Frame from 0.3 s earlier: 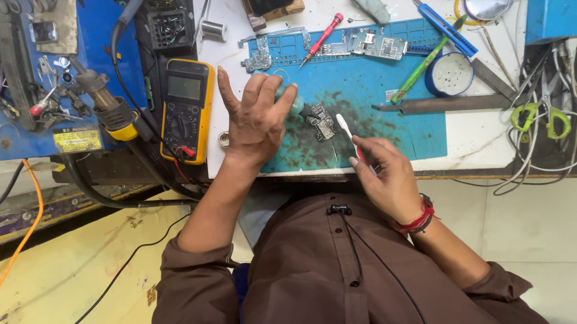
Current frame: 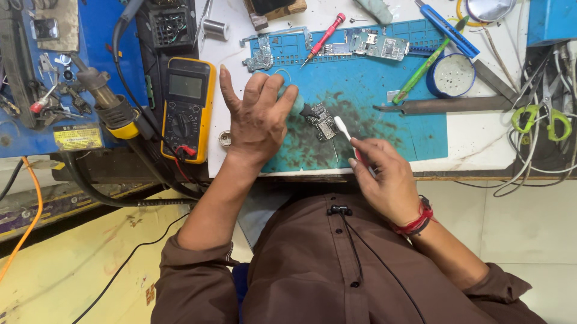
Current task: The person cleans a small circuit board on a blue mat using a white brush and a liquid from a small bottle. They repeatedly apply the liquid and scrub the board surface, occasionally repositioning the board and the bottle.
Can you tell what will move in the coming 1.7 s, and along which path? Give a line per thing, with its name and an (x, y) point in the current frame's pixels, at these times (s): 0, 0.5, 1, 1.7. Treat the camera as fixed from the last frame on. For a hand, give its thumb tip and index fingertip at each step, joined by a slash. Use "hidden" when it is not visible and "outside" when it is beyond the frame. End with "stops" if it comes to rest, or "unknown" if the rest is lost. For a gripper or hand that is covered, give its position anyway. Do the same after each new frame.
small teal bottle with black nozzle: (294, 103) (221, 75) stops
white brush with red handle: (351, 142) (334, 133) (338, 135) (329, 121)
small dark circuit board: (321, 122) (321, 122) (321, 122) (314, 111)
left hand: (280, 101)/(291, 88) (244, 83)/(211, 59) (312, 135)/(289, 94) (320, 135)/(308, 95)
right hand: (351, 161)/(352, 139) (354, 162)/(342, 138) (352, 160)/(344, 141) (345, 152)/(334, 124)

